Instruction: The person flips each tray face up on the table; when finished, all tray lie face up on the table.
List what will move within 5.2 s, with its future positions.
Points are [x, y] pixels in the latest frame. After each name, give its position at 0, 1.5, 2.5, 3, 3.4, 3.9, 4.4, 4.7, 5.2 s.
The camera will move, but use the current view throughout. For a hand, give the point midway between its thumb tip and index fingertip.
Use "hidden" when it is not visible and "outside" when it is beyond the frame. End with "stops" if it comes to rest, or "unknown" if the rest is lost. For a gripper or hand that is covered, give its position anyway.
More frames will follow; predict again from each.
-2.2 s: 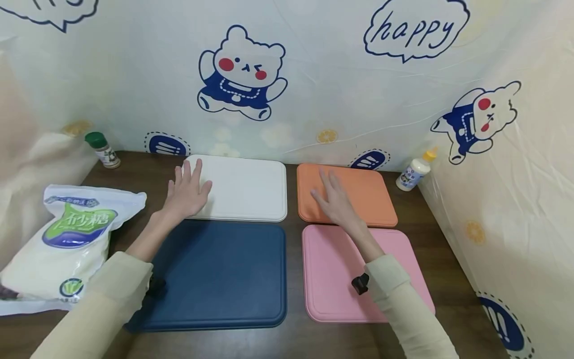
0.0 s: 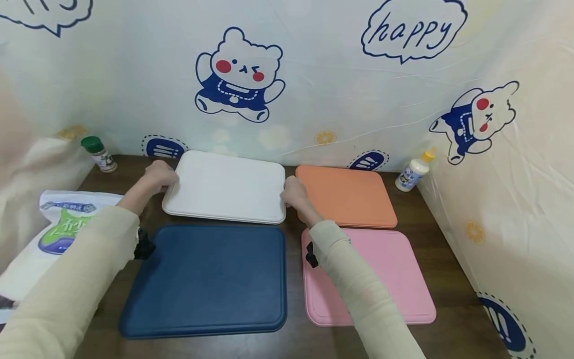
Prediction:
white tray: [229, 187] [218, 150] [262, 176] [278, 163] [256, 173] [231, 185] [228, 189] stops
left hand: [163, 180] [196, 100] [283, 122] [253, 142] [191, 178] [165, 175] [163, 180] stops
right hand: [280, 193] [235, 196] [281, 103] [301, 120] [301, 143] [281, 180] [276, 186] [275, 188] [277, 191]

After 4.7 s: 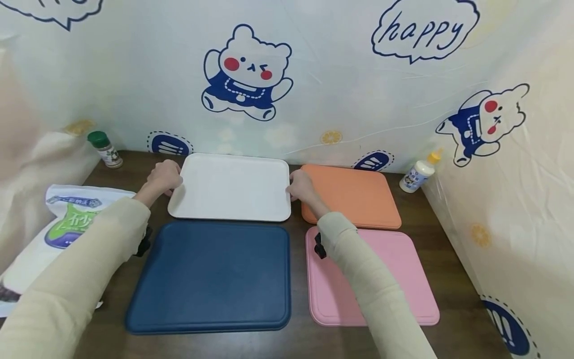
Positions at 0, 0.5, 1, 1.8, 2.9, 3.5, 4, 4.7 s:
white tray: [233, 186] [232, 188] [229, 190] [242, 194] stops
dark blue tray: [216, 276] [216, 276] [216, 276] [216, 276] [216, 279] [206, 271] [180, 256] [186, 243]
left hand: [168, 180] [168, 180] [165, 180] [134, 269] unknown
right hand: [280, 187] [281, 190] [281, 193] [280, 235] [276, 239] [274, 238] [260, 240] [233, 237]

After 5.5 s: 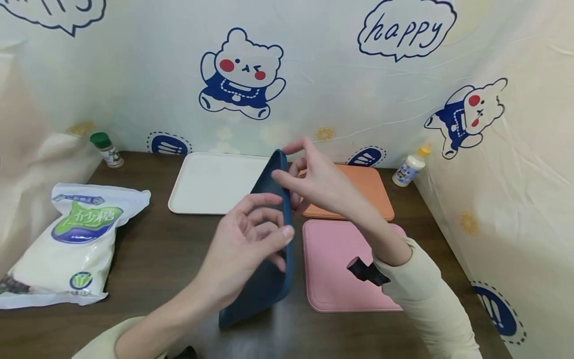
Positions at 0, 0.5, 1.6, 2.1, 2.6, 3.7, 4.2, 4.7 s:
dark blue tray: [262, 244] [281, 254] [219, 269] [217, 266] [217, 265] [224, 265] stops
left hand: [278, 214] [232, 223] [142, 251] [142, 249] [143, 248] [224, 255] [296, 262] [312, 277]
right hand: [270, 163] [310, 185] [282, 239] [279, 240] [279, 238] [319, 238] [396, 231] [402, 237]

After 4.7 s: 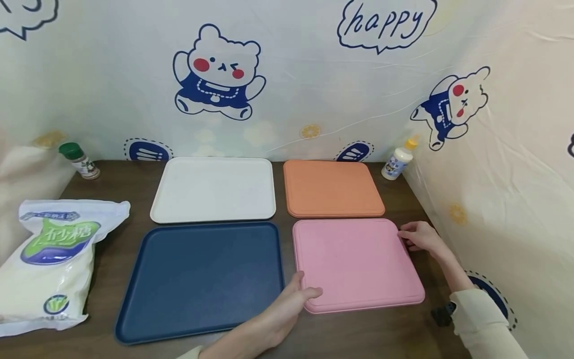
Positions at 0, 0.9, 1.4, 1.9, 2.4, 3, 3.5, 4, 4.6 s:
pink tray: [355, 264] [355, 258] [345, 251] [319, 241] [319, 231] [344, 234] [365, 231] [380, 234] [360, 252]
left hand: [301, 281] [302, 263] [302, 253] [291, 234] [310, 217] [344, 216] [307, 228] [283, 225] [281, 227]
right hand: [393, 233] [387, 235] [367, 236] [328, 236] [319, 209] [325, 165] [368, 165] [416, 179] [405, 221]

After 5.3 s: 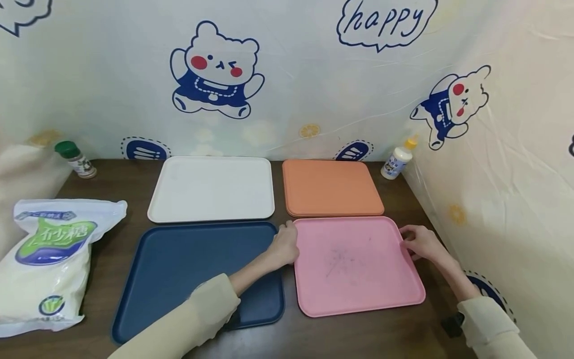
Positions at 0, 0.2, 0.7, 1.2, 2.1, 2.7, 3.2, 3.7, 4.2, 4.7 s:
orange tray: [331, 187] [331, 187] [331, 187] [331, 187] [332, 187] [331, 185] [327, 177] [320, 166] [308, 156] [303, 150]
left hand: [284, 239] [284, 240] [286, 235] [286, 210] [286, 193] [284, 191] [281, 178] [285, 152] [285, 128] [293, 114]
right hand: [392, 240] [391, 240] [392, 240] [391, 226] [371, 198] [370, 197] [364, 196] [348, 197] [324, 199] [307, 192]

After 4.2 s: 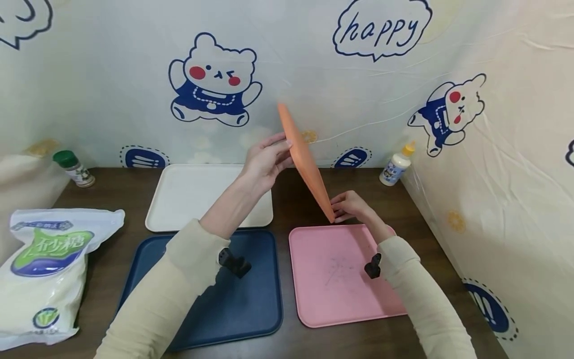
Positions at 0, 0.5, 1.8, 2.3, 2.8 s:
orange tray: [306, 164] [301, 158] [340, 161] [347, 175] [339, 190]
left hand: [282, 136] [290, 122] [283, 176] [284, 202] [281, 204]
right hand: [323, 206] [306, 198] [359, 121] [387, 151] [382, 189]

